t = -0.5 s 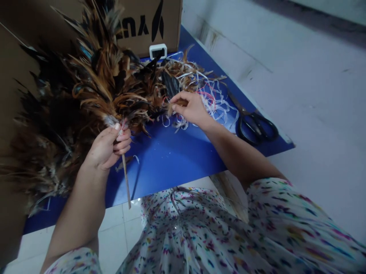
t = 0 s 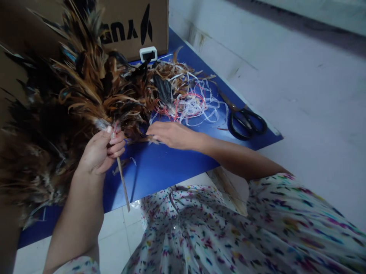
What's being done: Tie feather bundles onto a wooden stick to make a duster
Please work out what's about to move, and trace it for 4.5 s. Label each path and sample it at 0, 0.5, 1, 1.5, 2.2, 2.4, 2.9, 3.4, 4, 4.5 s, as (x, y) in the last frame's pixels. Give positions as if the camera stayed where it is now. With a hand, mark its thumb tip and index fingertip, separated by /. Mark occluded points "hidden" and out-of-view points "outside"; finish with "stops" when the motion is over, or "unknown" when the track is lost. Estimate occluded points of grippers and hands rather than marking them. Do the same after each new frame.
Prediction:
feather duster on wooden stick: (98, 90) (101, 91) (100, 95) (101, 88) (103, 90) (103, 90) (106, 90) (119, 77) (170, 67) (149, 79)
pink and white string: (186, 105) (193, 100) (181, 96) (191, 83) (191, 72) (194, 69) (193, 81) (209, 95) (213, 108) (207, 108)
small brown feather bundle: (150, 139) (161, 133) stops
left hand: (118, 128)/(117, 134) (119, 128)/(118, 136) (120, 127)/(119, 136) (121, 129)/(119, 138) (122, 128)/(120, 136) (121, 129)/(119, 137) (126, 131)/(124, 137) (140, 119)/(135, 129) (181, 103)/(177, 115) (162, 110)/(158, 119)
right hand: (155, 136)/(146, 137) (169, 109)/(163, 108) (175, 80)/(174, 78) (181, 57)/(187, 53) (198, 48)/(202, 32) (204, 39)/(206, 27) (203, 55)/(208, 45) (224, 70)/(218, 68) (218, 92)/(209, 91) (217, 89)/(218, 88)

